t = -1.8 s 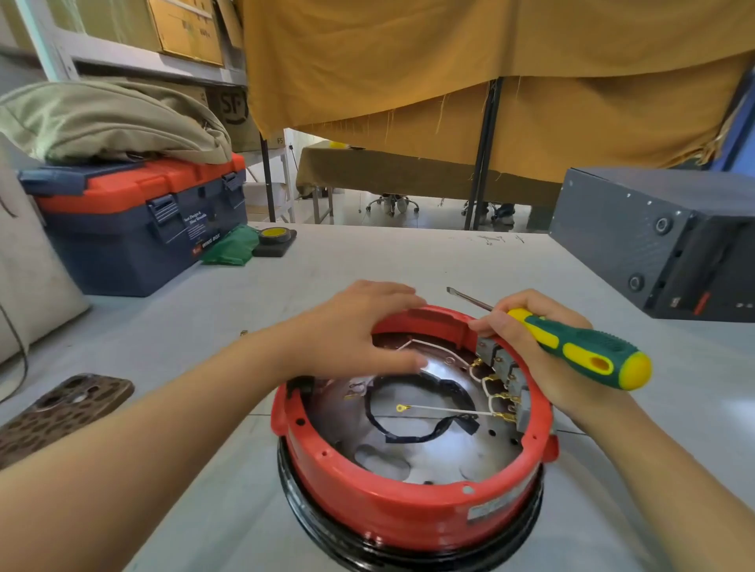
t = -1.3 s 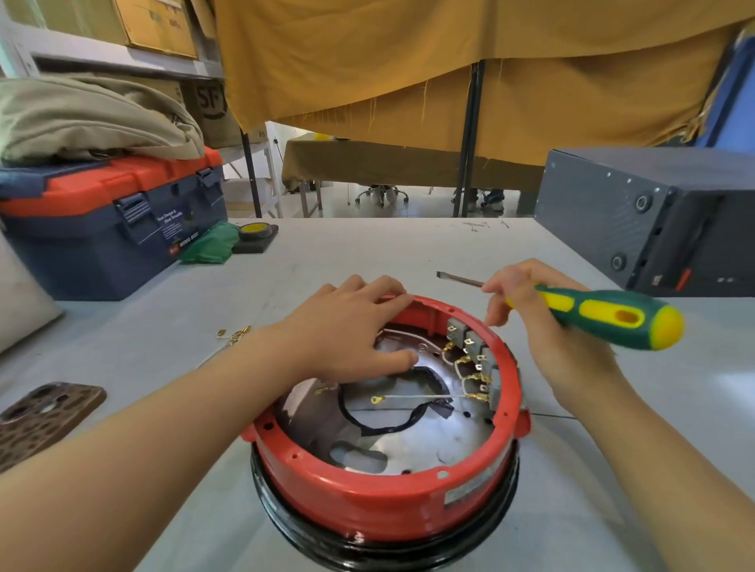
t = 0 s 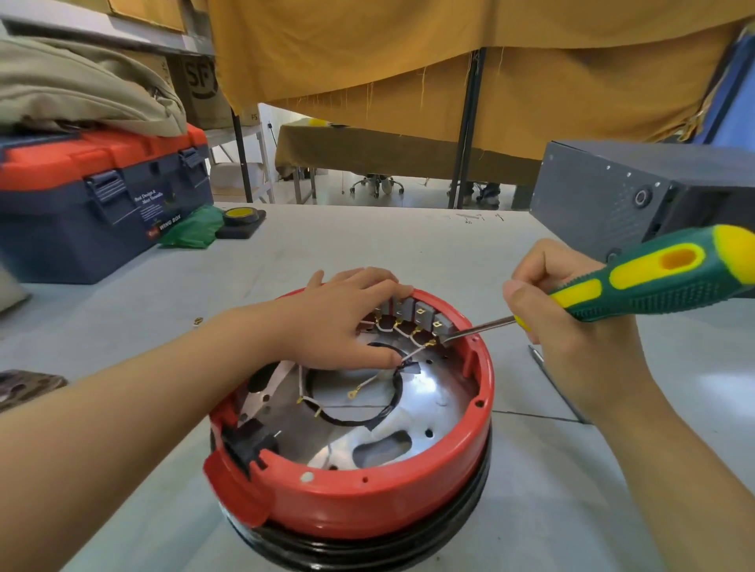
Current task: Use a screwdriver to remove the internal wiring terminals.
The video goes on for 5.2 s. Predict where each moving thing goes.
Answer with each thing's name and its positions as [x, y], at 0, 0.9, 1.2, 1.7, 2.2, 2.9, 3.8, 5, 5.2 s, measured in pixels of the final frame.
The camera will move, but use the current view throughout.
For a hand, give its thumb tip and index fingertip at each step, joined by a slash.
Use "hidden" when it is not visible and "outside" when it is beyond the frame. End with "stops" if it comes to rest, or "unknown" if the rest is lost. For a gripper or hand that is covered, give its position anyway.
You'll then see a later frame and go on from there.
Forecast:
round red and black appliance base: [352, 425] [348, 432] [347, 433] [344, 432] [346, 433] [343, 432] [342, 433] [347, 440] [351, 442]
green and yellow screwdriver: [619, 285] [605, 313] [608, 289] [595, 278] [607, 290] [611, 277] [605, 279] [646, 264] [639, 261]
white wire harness with brass terminals: [399, 335] [403, 345] [406, 347] [407, 348] [407, 348] [406, 348] [407, 346] [423, 357] [423, 357]
left hand: [404, 353]/[417, 285] [415, 361]/[426, 338] [418, 359]/[431, 343] [417, 359]/[430, 344] [417, 356]/[430, 342] [418, 356]/[429, 345] [423, 351]/[426, 344] [416, 344]/[439, 286] [424, 344]/[451, 289]
right hand: [503, 285]/[527, 310] [473, 304]/[516, 331] [499, 295]/[520, 326] [490, 302]/[503, 332] [493, 296]/[517, 327] [507, 287]/[516, 322] [505, 291]/[511, 325] [542, 266]/[557, 298] [525, 271]/[543, 307]

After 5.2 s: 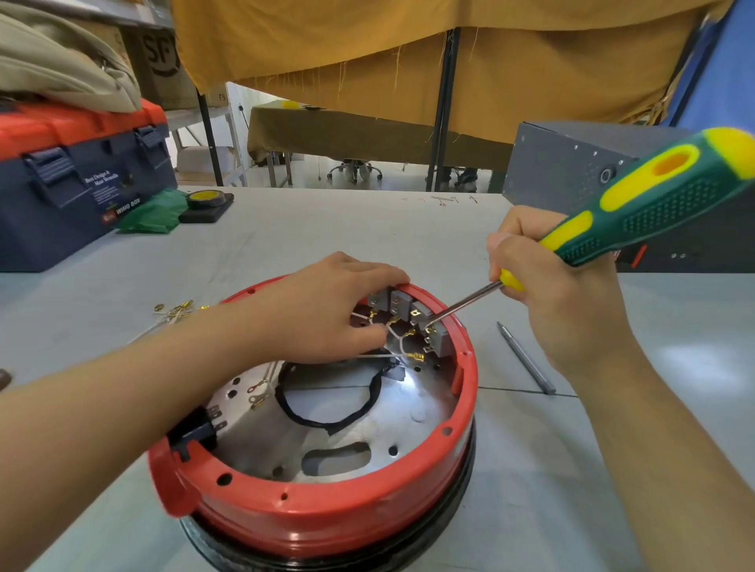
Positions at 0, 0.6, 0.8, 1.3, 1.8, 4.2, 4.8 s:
green and yellow screwdriver: [596, 229] [542, 216] [529, 227] [536, 200] [525, 234] [558, 271] [565, 241]
left hand: [392, 322]/[419, 266] [388, 325]/[400, 307] [388, 325]/[406, 318] [388, 323]/[402, 317] stops
right hand: [488, 243]/[505, 278] [441, 259]/[471, 274] [429, 277]/[454, 286] [445, 231]/[460, 268] [425, 262]/[463, 290] [441, 288]/[479, 309] [464, 264]/[479, 295]

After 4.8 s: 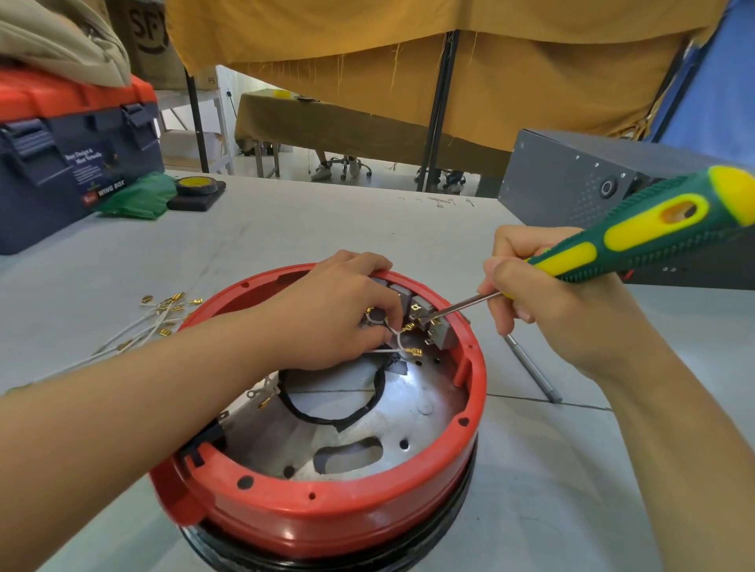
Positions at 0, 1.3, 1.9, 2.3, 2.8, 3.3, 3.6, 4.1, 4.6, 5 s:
green and yellow screwdriver: [596, 251] [588, 247] [579, 237] [585, 227] [586, 231] [640, 236] [645, 236] [637, 243] [631, 232] [604, 233]
left hand: [400, 324]/[409, 321] [402, 326]/[407, 327] [404, 323]/[406, 326] [402, 321]/[405, 324] [398, 322]/[403, 326] [399, 320]/[406, 324] [399, 320]/[408, 326] [382, 297]/[394, 277] [390, 316]/[416, 262] [389, 314]/[412, 273]
right hand: [487, 269]/[500, 302] [497, 253]/[515, 287] [484, 256]/[498, 288] [489, 251]/[496, 286] [493, 249]/[503, 287] [531, 227]/[524, 275] [536, 223]/[525, 272] [528, 231]/[526, 274] [528, 222]/[523, 270] [494, 237]/[518, 264]

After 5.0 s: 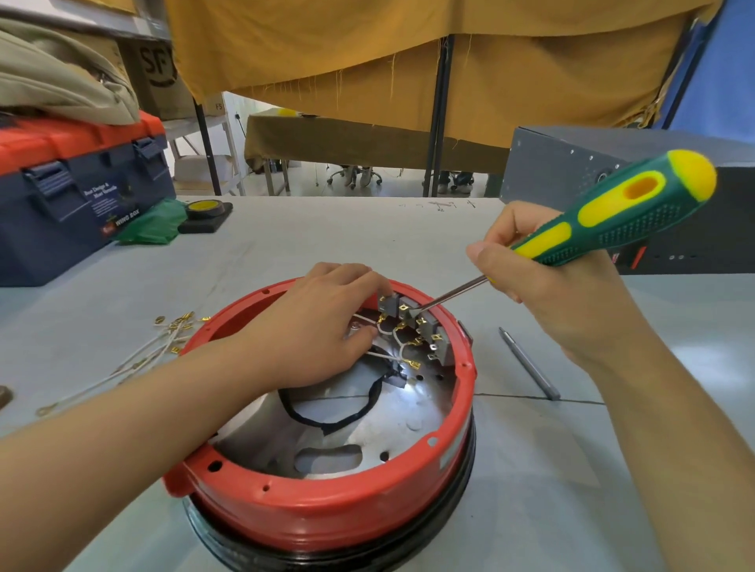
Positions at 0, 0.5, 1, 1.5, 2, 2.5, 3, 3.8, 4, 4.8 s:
green and yellow screwdriver: [572, 231] [532, 218] [495, 220] [540, 219] [545, 263] [553, 237] [556, 237] [591, 245] [610, 249] [611, 244]
white wire harness with brass terminals: [395, 337] [395, 337] [392, 338] [391, 338] [392, 338] [390, 338] [390, 338] [383, 351] [386, 348] [404, 344]
left hand: [381, 321]/[402, 280] [382, 317]/[394, 290] [377, 324]/[393, 319] [383, 325]/[404, 320] [385, 328]/[405, 321] [386, 328]/[401, 324] [386, 329]/[403, 321] [385, 331]/[400, 333] [385, 335]/[402, 332] [382, 323]/[401, 272]
right hand: [468, 242]/[494, 266] [439, 253]/[467, 267] [410, 257]/[436, 289] [453, 246]/[453, 284] [438, 290]/[462, 309] [458, 257]/[459, 294] [466, 256]/[464, 295] [483, 250]/[477, 290] [511, 239]/[482, 274] [506, 244]/[505, 284]

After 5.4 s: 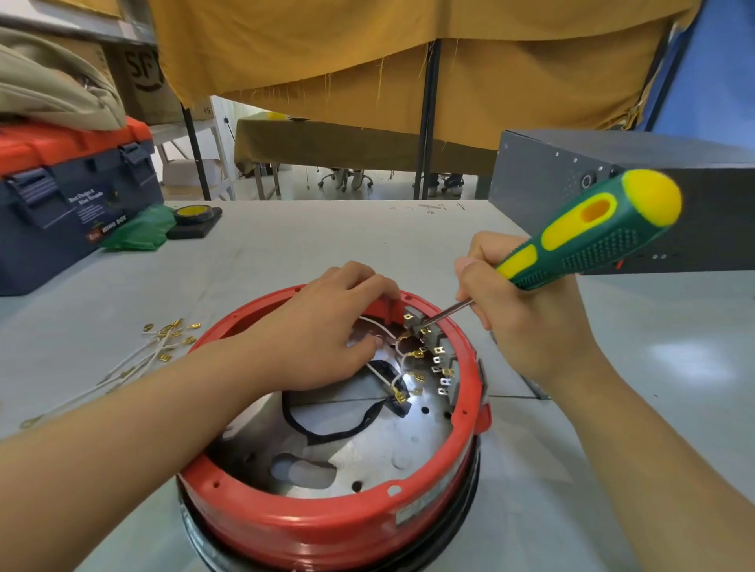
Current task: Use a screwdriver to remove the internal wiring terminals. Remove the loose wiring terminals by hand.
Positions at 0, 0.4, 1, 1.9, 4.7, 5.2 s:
green and yellow screwdriver: [557, 249] [542, 256] [544, 246] [550, 284] [517, 276] [592, 268]
white wire harness with brass terminals: [399, 350] [395, 348] [389, 350] [384, 364] hidden [122, 348]
left hand: [383, 333]/[406, 290] [383, 335]/[404, 326] [385, 335]/[408, 329] [379, 334]/[386, 343] [261, 296]/[266, 273] [395, 332]/[393, 267]
right hand: [462, 260]/[481, 297] [449, 268]/[484, 300] [469, 259]/[480, 298] [474, 242]/[461, 282] [441, 254]/[428, 254] [489, 252]/[503, 263]

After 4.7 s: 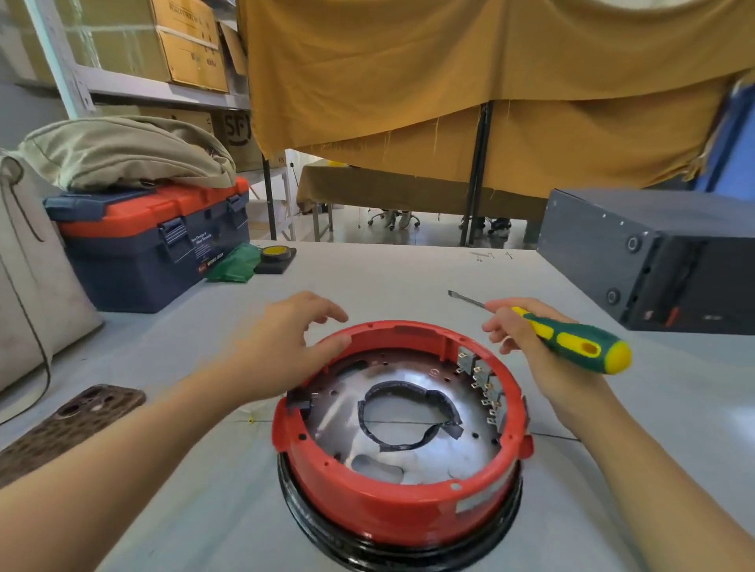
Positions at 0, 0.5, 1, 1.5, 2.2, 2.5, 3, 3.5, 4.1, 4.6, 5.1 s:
round red and black appliance base: [401, 441] [396, 443] [393, 444] [387, 445] [372, 440] [372, 441] [374, 435] [380, 434] [381, 438] stops
green and yellow screwdriver: [554, 335] [611, 332] [555, 419] [551, 427] stops
left hand: [351, 330]/[353, 312] [453, 368]/[452, 314] [465, 367]/[475, 323] [451, 355]/[470, 323] [442, 355]/[449, 345] [439, 359]/[444, 348] [443, 348]/[438, 343] [435, 343]/[428, 338] [435, 357]/[438, 340] [435, 353]/[441, 337] [436, 352]/[442, 335]
right hand: [495, 308]/[484, 307] [535, 308]/[548, 319] [529, 401]/[504, 380] [556, 384]/[499, 363] [457, 337]/[447, 338] [459, 350]/[446, 349] [459, 346]/[448, 345] [454, 334]/[443, 338] [432, 346]/[436, 339] [438, 348]/[438, 342] [441, 349]/[438, 342]

